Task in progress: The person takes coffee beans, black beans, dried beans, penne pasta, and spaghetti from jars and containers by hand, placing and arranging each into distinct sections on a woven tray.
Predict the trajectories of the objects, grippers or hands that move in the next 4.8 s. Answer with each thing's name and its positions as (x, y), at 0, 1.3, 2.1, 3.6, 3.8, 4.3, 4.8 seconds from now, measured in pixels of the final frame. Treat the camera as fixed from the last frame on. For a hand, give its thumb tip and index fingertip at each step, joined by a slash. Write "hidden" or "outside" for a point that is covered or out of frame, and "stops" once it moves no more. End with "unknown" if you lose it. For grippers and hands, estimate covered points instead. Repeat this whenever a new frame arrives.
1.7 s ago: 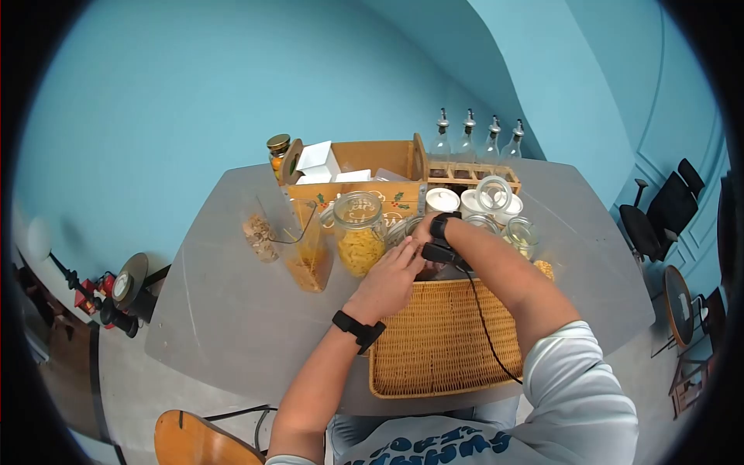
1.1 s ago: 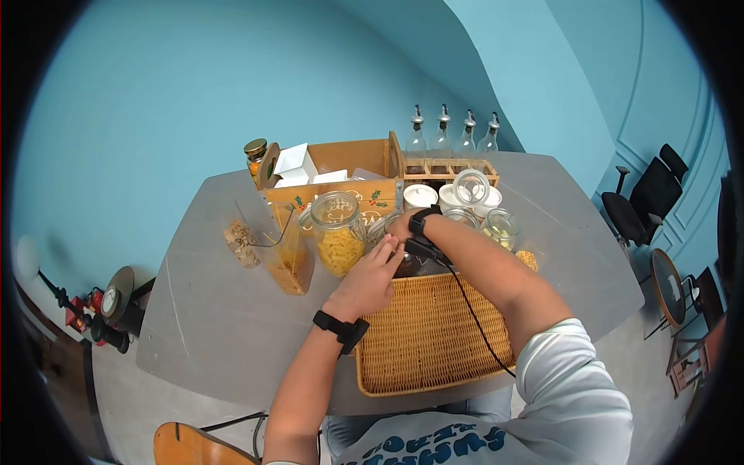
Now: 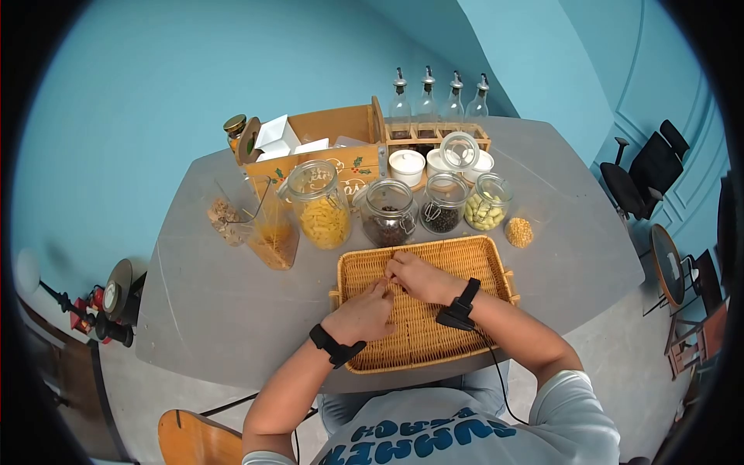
left hand: (391, 329)/(385, 297) (433, 263)/(434, 235) (432, 248)/(437, 202) (436, 326)/(429, 287) (436, 327)/(430, 286) (438, 326)/(430, 287) (443, 339)/(447, 302)
right hand: (398, 283)/(396, 278) (450, 185)/(444, 178) (440, 211)/(439, 206) (431, 268)/(434, 265) (446, 275)/(436, 263) (450, 289)/(444, 265) (459, 270)/(447, 253)

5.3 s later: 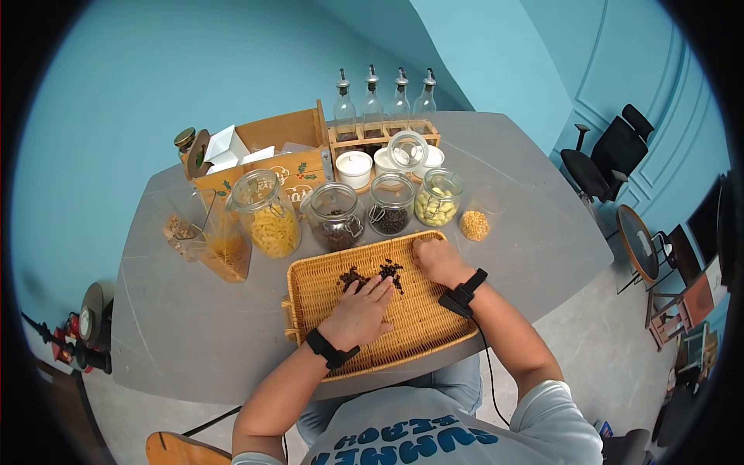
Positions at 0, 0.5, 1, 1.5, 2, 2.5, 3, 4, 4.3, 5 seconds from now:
handful of large pale dried beans: hidden hidden hidden hidden hidden hidden (456, 163) (437, 262) (434, 257) (442, 256)
single spaghetti strand: hidden (386, 214) (194, 212) hidden hidden hidden hidden hidden hidden hidden
left hand: (388, 327)/(390, 287) (397, 332)/(402, 295) (397, 347)/(405, 304) (402, 340)/(407, 307) (432, 232)/(435, 192) (420, 234)/(433, 193) (419, 235)/(431, 195) (431, 319)/(431, 283) (413, 308)/(406, 272) (417, 291)/(411, 263)
right hand: (423, 260)/(422, 254) (412, 227)/(407, 221) (197, 182)/(194, 173) (466, 182)/(461, 177) (433, 199)/(435, 190) (427, 192)/(430, 191) (444, 178)/(444, 165) (435, 257)/(430, 248) (434, 290)/(431, 290) (445, 276)/(440, 270)

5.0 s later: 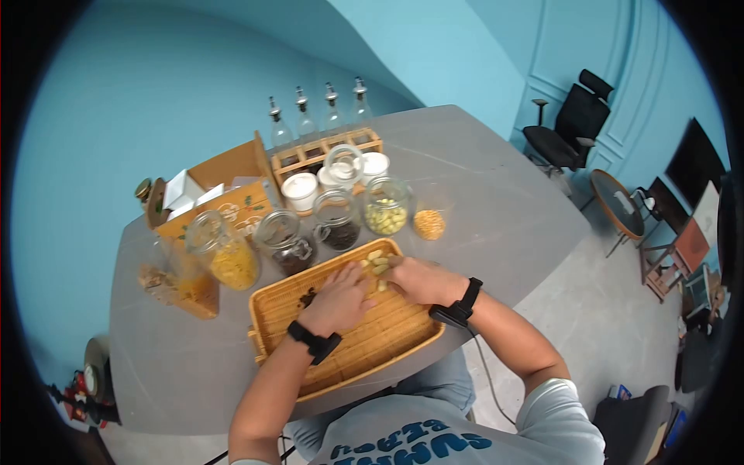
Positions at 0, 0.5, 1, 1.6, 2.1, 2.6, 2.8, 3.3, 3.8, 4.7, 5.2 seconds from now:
handful of small yellow kernels: hidden hidden hidden hidden hidden hidden (422, 202) (400, 262) (389, 314) (399, 323) (398, 326)
left hand: (372, 302)/(364, 275) (397, 281)/(387, 253) (421, 253)/(419, 214) unknown
right hand: (398, 283)/(392, 278) (437, 202)/(432, 195) (425, 220)/(428, 218) (427, 225)/(431, 218) (425, 225)/(431, 222) (426, 215)/(429, 210) (425, 212)/(427, 208) (405, 264)/(403, 267) (400, 316)/(394, 310) (421, 315)/(407, 308) (409, 317)/(403, 314)

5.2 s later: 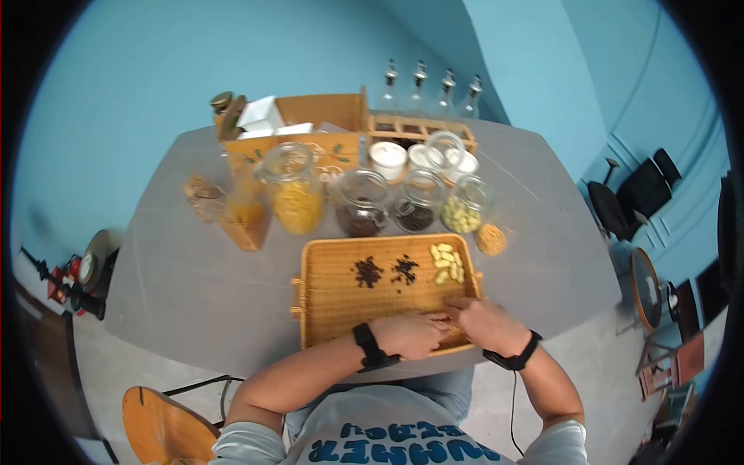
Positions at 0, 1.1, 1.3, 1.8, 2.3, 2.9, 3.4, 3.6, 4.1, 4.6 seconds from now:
handful of penne pasta: hidden hidden hidden hidden hidden (287, 165) (307, 233) (330, 316) (329, 340) (329, 340)
left hand: (433, 346)/(446, 330) (266, 204)/(271, 178) (264, 208)/(269, 178) (259, 206)/(268, 175) (257, 205)/(266, 176) (261, 208)/(272, 178) (256, 221)/(265, 190) (304, 273)/(317, 265) (326, 313)/(344, 311) (328, 316)/(337, 318)
right hand: (463, 318)/(458, 313) (292, 184)/(295, 178) (302, 185)/(301, 180) (298, 188)/(300, 180) (284, 194)/(289, 185) (290, 172)/(290, 166) (299, 247)/(300, 244) (322, 331)/(327, 325) (361, 326)/(349, 318) (366, 341)/(359, 330)

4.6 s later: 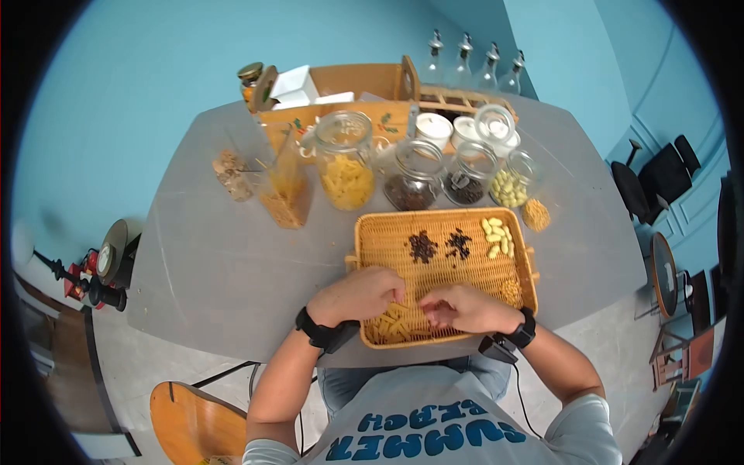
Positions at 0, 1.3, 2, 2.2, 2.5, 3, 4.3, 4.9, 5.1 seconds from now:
clear rectangular spaghetti container: (279, 184) (282, 173) (292, 205) (292, 207) (301, 210) (305, 209) stops
left hand: (388, 296)/(397, 297) (265, 180)/(234, 156) (295, 214)/(232, 189) (294, 220)/(226, 194) (305, 225)/(240, 196) (313, 230)/(250, 198) (298, 227)/(231, 195) stops
right hand: (428, 320)/(419, 308) (275, 141)/(255, 141) (270, 181)/(264, 176) (289, 204)/(282, 193) (289, 203)/(289, 201) (301, 218)/(305, 210) (294, 195)/(296, 188) (287, 196)/(288, 190) (286, 187)/(287, 181)

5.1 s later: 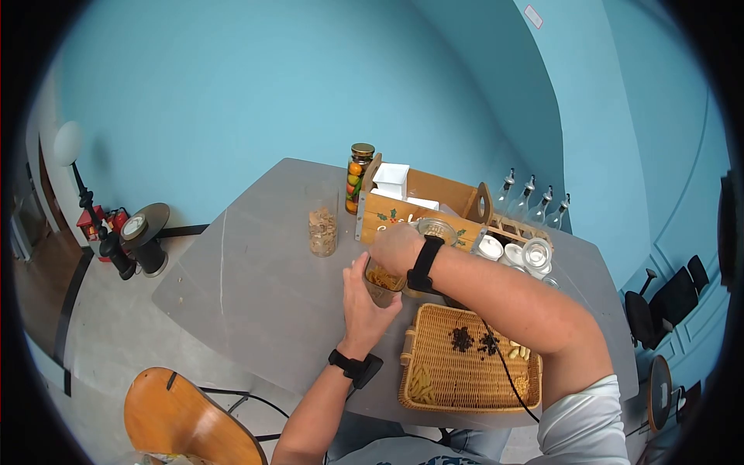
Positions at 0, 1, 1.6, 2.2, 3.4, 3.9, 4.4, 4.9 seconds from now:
clear rectangular spaghetti container: (382, 279) (387, 283) (377, 283) (378, 272) (389, 273) (384, 274) (379, 265) (377, 249)
left hand: (395, 294)/(363, 252) (405, 305)/(370, 262) (404, 303)/(358, 262) (396, 294)/(363, 248) (403, 301)/(374, 250) (396, 296)/(371, 245) (392, 286)/(361, 237) (383, 275)/(352, 222)
right hand: (391, 262)/(391, 258) (385, 293)/(374, 282) (375, 286)/(374, 279) (385, 274)/(383, 269) (381, 284)/(372, 271) (391, 279)/(387, 268) (394, 257)/(402, 254) (402, 233)/(408, 231)

